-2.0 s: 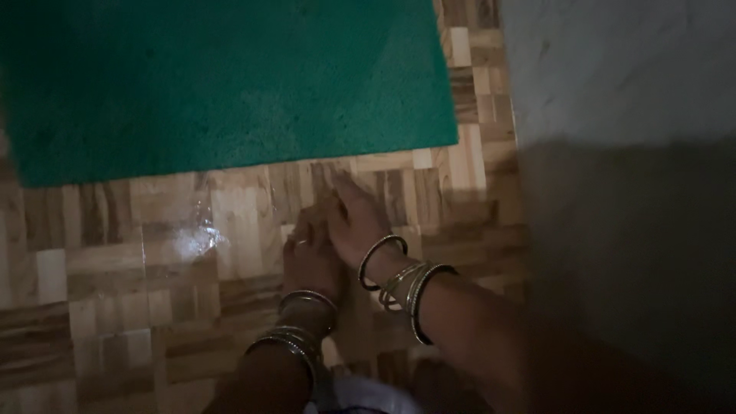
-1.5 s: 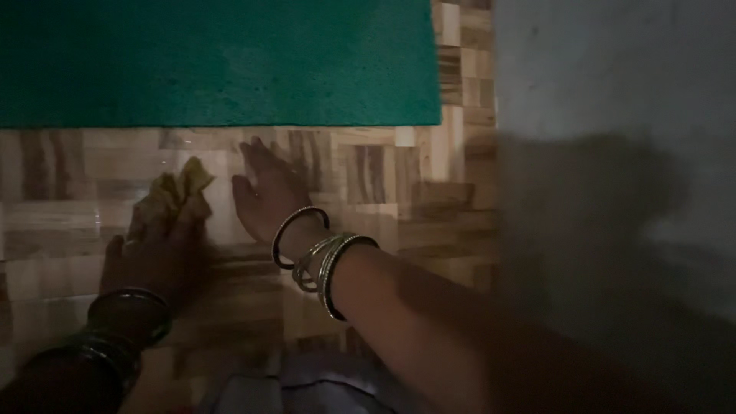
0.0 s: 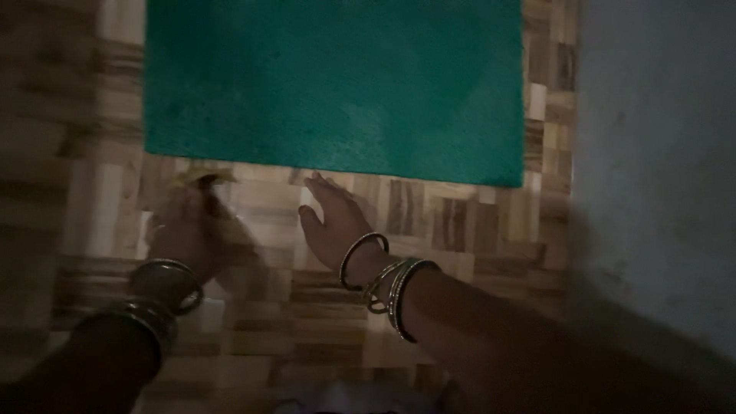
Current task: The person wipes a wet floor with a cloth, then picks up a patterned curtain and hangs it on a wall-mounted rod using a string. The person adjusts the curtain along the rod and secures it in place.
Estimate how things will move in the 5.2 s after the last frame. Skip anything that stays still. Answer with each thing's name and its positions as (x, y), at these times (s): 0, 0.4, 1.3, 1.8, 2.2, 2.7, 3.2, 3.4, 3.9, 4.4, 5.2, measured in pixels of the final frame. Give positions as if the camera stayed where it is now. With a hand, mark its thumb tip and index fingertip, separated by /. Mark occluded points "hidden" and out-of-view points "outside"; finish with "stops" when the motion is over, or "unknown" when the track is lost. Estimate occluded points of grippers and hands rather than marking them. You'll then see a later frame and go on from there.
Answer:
yellow wiping cloth: (202, 186) (220, 225) (164, 201) (159, 214) (156, 191) (121, 144) (80, 13) outside outside outside hidden
left hand: (227, 243)/(197, 190) (262, 278)/(253, 226) (175, 242)/(138, 201) (202, 265)/(200, 216) (195, 253)/(174, 199) (164, 174)/(122, 127) (73, 35)/(49, 10) outside outside outside unknown
right hand: (303, 209)/(309, 180) (266, 200)/(271, 167) (177, 189)/(188, 144) (167, 176)/(179, 140) (192, 145)/(199, 115) (201, 110)/(207, 84) (158, 49)/(173, 19) outside outside outside unknown

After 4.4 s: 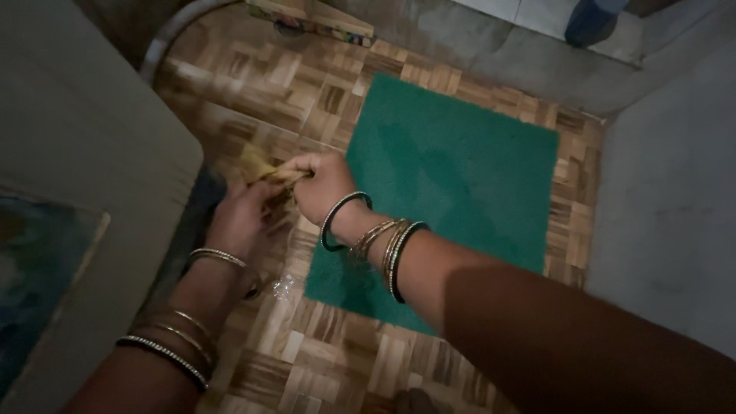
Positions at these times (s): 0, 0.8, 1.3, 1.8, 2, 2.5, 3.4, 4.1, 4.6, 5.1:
yellow wiping cloth: (269, 175) (241, 166) (209, 122) (234, 138) (231, 127) (195, 99) outside outside outside hidden
left hand: (272, 187)/(268, 175) (261, 176)/(245, 129) (198, 140)/(206, 109) (242, 153)/(237, 97) (225, 134)/(237, 102) (203, 100)/(210, 81) (26, 51)/outside unknown
right hand: (297, 184)/(275, 176) (214, 99)/(224, 154) (216, 107)/(206, 119) (243, 117)/(242, 111) (239, 117)/(241, 112) (212, 90)/(216, 92) (116, 8)/outside outside outside unknown

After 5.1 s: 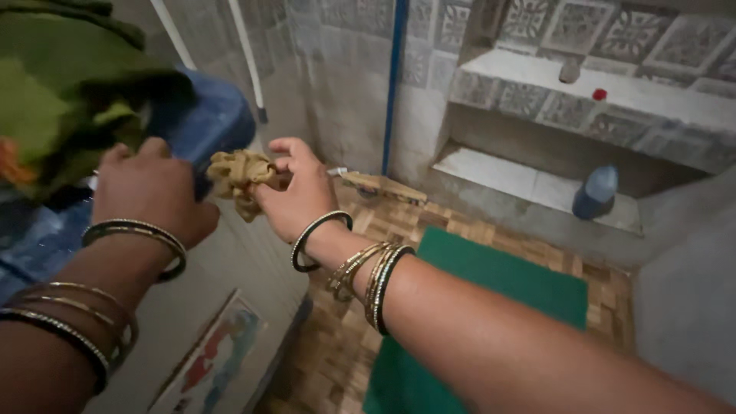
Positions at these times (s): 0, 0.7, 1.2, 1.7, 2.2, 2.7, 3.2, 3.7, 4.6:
yellow wiping cloth: (241, 178) (187, 148) (187, 159) (183, 160) (182, 160) (181, 159) (181, 162) (184, 168) (190, 179)
left hand: (204, 210)/(176, 189) (201, 211)/(179, 168) (211, 216)/(191, 180) (215, 216)/(196, 188) (215, 218)/(204, 198) (218, 216)/(205, 203) (219, 215)/(208, 203) (217, 204)/(203, 195) (217, 215)/(211, 206)
right hand: (257, 189)/(273, 152) (197, 158)/(192, 142) (196, 169)/(201, 158) (201, 171)/(197, 163) (199, 173)/(197, 165) (201, 171)/(195, 165) (204, 180)/(197, 171) (199, 177)/(198, 179) (203, 188)/(204, 184)

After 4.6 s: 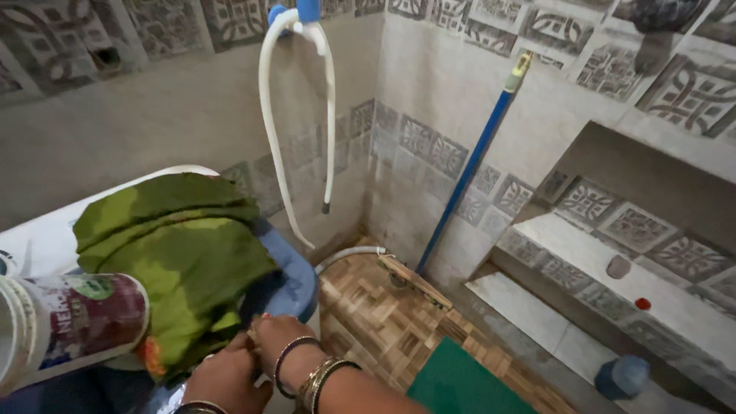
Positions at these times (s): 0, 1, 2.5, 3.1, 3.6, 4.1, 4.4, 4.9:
yellow wiping cloth: (254, 334) (336, 300) (583, 253) (620, 232) (617, 210) (608, 196) (607, 201) (595, 213)
left hand: (266, 387)/(263, 366) (343, 318)/(322, 279) (573, 258)/(562, 250) (617, 246)/(594, 226) (611, 223)/(597, 210) (598, 207)/(587, 202) (600, 207)/(590, 202) (585, 200)/(574, 196)
right hand: (262, 347)/(263, 337) (344, 302)/(339, 298) (593, 251)/(582, 255) (627, 233)/(618, 234) (626, 215)/(618, 216) (617, 202)/(610, 201) (610, 207)/(607, 208) (601, 216)/(601, 217)

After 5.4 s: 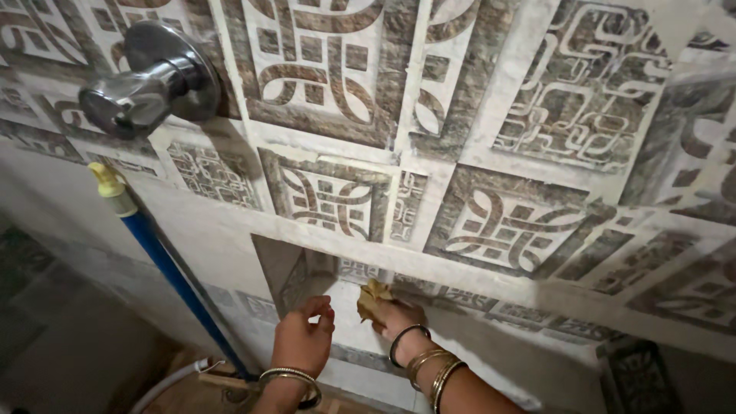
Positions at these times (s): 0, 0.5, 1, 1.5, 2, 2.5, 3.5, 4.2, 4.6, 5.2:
left hand: (328, 312)/(327, 301) (331, 313)/(333, 298) (325, 307)/(324, 296) (280, 313)/(278, 302) (220, 321)/(222, 307) (120, 289)/(127, 274) (16, 340)/(26, 322) (28, 345)/(35, 326) (19, 368)/(23, 348) outside
right hand: (372, 296)/(376, 296) (368, 280)/(372, 276) (358, 279)/(359, 270) (317, 289)/(315, 282) (260, 302)/(255, 294) (167, 274)/(168, 262) (68, 289)/(75, 274) (115, 243)/(117, 229) (99, 243)/(104, 223) outside

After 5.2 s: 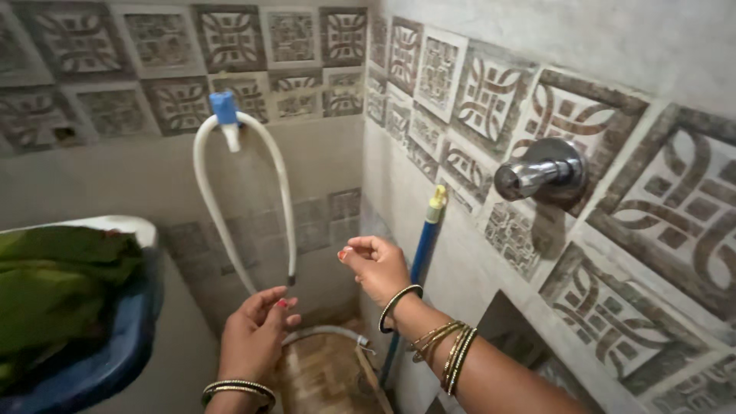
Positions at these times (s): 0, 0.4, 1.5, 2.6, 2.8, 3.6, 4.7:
left hand: (283, 304)/(285, 291) (246, 330)/(250, 316) outside outside outside outside outside
right hand: (343, 252)/(349, 244) (303, 272)/(307, 264) (135, 365)/(138, 356) outside outside outside outside

